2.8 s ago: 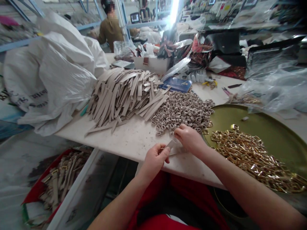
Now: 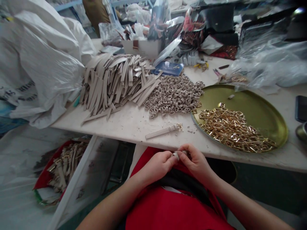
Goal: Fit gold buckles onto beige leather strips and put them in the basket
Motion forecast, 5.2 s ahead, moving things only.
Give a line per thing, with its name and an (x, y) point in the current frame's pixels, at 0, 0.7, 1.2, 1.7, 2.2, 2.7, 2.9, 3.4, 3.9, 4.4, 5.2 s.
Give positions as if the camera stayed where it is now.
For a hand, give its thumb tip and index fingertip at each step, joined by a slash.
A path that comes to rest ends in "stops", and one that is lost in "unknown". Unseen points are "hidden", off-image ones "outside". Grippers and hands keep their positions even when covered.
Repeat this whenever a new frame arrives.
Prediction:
beige leather strip with gold buckle: (176, 155) (179, 178) (180, 178) (179, 176) (159, 123) (155, 130) (158, 132) stops
beige leather strip: hidden hidden hidden hidden hidden (147, 92) (145, 92) (146, 127) (148, 145) (159, 134) (177, 157)
small beige leather loop: hidden hidden hidden hidden hidden hidden hidden (162, 114) (163, 114) (166, 125) (180, 157)
left hand: (178, 157)/(173, 167) (180, 178)/(177, 190) (182, 178)/(178, 191) (182, 178)/(181, 185) (154, 121)/(153, 121) (141, 104)/(140, 104) (137, 102)/(136, 103) (149, 131)/(149, 127) (157, 128)/(156, 130) (162, 131)/(161, 136) (175, 161)/(173, 168)
right hand: (178, 153)/(179, 155) (184, 177)/(183, 181) (185, 174)/(181, 173) (184, 175)/(178, 166) (167, 122)/(166, 124) (166, 130)/(166, 126) (167, 128)/(167, 122) (166, 117)/(163, 117) (162, 115)/(162, 114) (166, 124)/(168, 126) (182, 160)/(180, 153)

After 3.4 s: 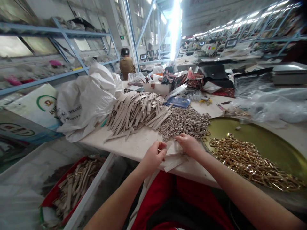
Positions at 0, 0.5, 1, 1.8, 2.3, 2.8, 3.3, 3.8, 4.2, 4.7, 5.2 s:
beige leather strip: (165, 147) (165, 165) (175, 155) (194, 178) (198, 185) (195, 181) (197, 166) (201, 170) (189, 155) (184, 156) (182, 170)
gold buckle: hidden hidden hidden hidden hidden hidden hidden hidden (207, 137) (200, 145) (190, 175)
small beige leather loop: (176, 138) (178, 138) (181, 147) (197, 178) (202, 185) (198, 180) hidden hidden hidden hidden hidden
left hand: (167, 151)/(167, 148) (173, 149)/(172, 152) (177, 152)/(177, 157) (192, 181)/(190, 189) (198, 188)/(195, 195) (198, 184)/(197, 189) (197, 168)/(194, 160) (200, 166)/(198, 159) (188, 155)/(187, 163) (194, 162)/(191, 162) (187, 176)/(185, 179)
right hand: (179, 141)/(177, 141) (177, 139)/(176, 138) (182, 146)/(183, 149) (199, 179)/(196, 174) (205, 184)/(202, 187) (201, 179)/(199, 182) (195, 167)/(193, 172) (196, 172)/(198, 175) (205, 140)/(204, 142) (201, 147)/(202, 151) (189, 182)/(191, 186)

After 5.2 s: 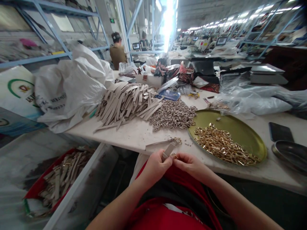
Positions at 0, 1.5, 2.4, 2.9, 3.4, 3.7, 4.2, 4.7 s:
beige leather strip: (167, 152) (174, 150) (177, 158) (178, 156) (178, 155) (177, 162) (178, 158) (173, 155)
left hand: (171, 156)/(170, 160) (175, 152)/(173, 156) (178, 161)/(175, 164) (178, 161)/(176, 163) (178, 161)/(175, 162) (177, 163)/(175, 162) (176, 163)/(174, 164) (172, 158)/(170, 157)
right hand: (173, 161)/(174, 165) (177, 148)/(177, 151) (178, 159)/(180, 160) (178, 155)/(180, 156) (178, 154)/(180, 156) (179, 165)/(177, 166) (176, 158)/(179, 156) (175, 156)/(175, 156)

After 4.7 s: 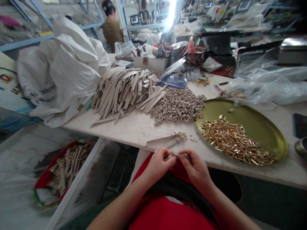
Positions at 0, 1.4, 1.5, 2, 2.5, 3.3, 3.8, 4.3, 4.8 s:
beige leather strip: (177, 155) (172, 144) (173, 150) (176, 158) (174, 157) (175, 168) (175, 187) (175, 183) (173, 175)
gold buckle: (171, 156) hidden hidden (172, 160) (172, 154) (179, 167) (183, 184) (181, 171) (180, 171)
small beige leather loop: hidden (178, 140) (177, 147) (176, 161) (177, 158) (178, 172) (183, 189) (176, 182) (173, 175)
left hand: (176, 159)/(172, 157) (172, 148)/(173, 153) (174, 154)/(174, 159) (175, 165)/(178, 156) (173, 158)/(170, 155) (174, 166)/(174, 164) (178, 194)/(173, 189) (181, 190)/(175, 185) (176, 174)/(174, 171)
right hand: (179, 158)/(179, 157) (174, 146)/(181, 147) (174, 152)/(181, 152) (177, 159)/(177, 158) (177, 154)/(173, 154) (177, 174)/(179, 168) (184, 192)/(182, 189) (177, 172)/(178, 174) (173, 172)/(174, 174)

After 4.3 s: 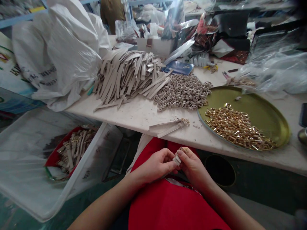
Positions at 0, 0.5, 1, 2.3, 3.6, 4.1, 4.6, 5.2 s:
beige leather strip: (177, 160) (174, 155) (172, 152) (174, 168) (177, 184) (178, 185) (178, 172) (177, 168)
gold buckle: (183, 150) (181, 151) (181, 151) (184, 166) (188, 182) (191, 183) (190, 171) (188, 167)
small beige leather loop: (177, 159) (174, 155) (168, 152) (173, 168) (177, 184) (178, 185) (178, 172) (177, 168)
left hand: (182, 164)/(176, 162) (178, 153)/(175, 151) (173, 154)/(173, 151) (178, 168)/(175, 171) (178, 183)/(175, 190) (179, 183)/(177, 192) (180, 172)/(174, 179) (177, 167)/(172, 174)
right hand: (179, 150)/(180, 154) (175, 151)/(176, 154) (173, 151)/(174, 152) (175, 165)/(177, 168) (179, 185)/(182, 186) (180, 186)/(183, 186) (180, 171)/(174, 163) (179, 165)/(174, 159)

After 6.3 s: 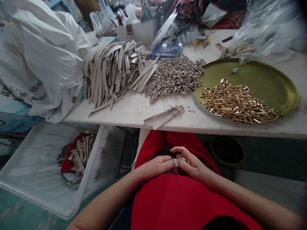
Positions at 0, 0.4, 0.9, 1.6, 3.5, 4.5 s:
beige leather strip: (176, 163) (175, 157) (174, 155) (178, 162) hidden hidden
beige leather strip: (101, 107) (101, 107) (101, 107) (101, 107) (98, 110) (156, 124)
gold buckle: (186, 160) (185, 154) (177, 154) hidden hidden hidden
small beige leather loop: (176, 163) (176, 156) (177, 158) (179, 162) hidden hidden
left hand: (178, 162)/(176, 169) (180, 161)/(175, 165) (178, 162)/(174, 166) (178, 166)/(173, 169) (105, 108)/(107, 107) (156, 110)/(155, 111)
right hand: (177, 161)/(172, 153) (177, 153)/(172, 149) (175, 158)/(167, 150) (180, 153)/(172, 143) (171, 113)/(171, 108) (163, 93)/(162, 93)

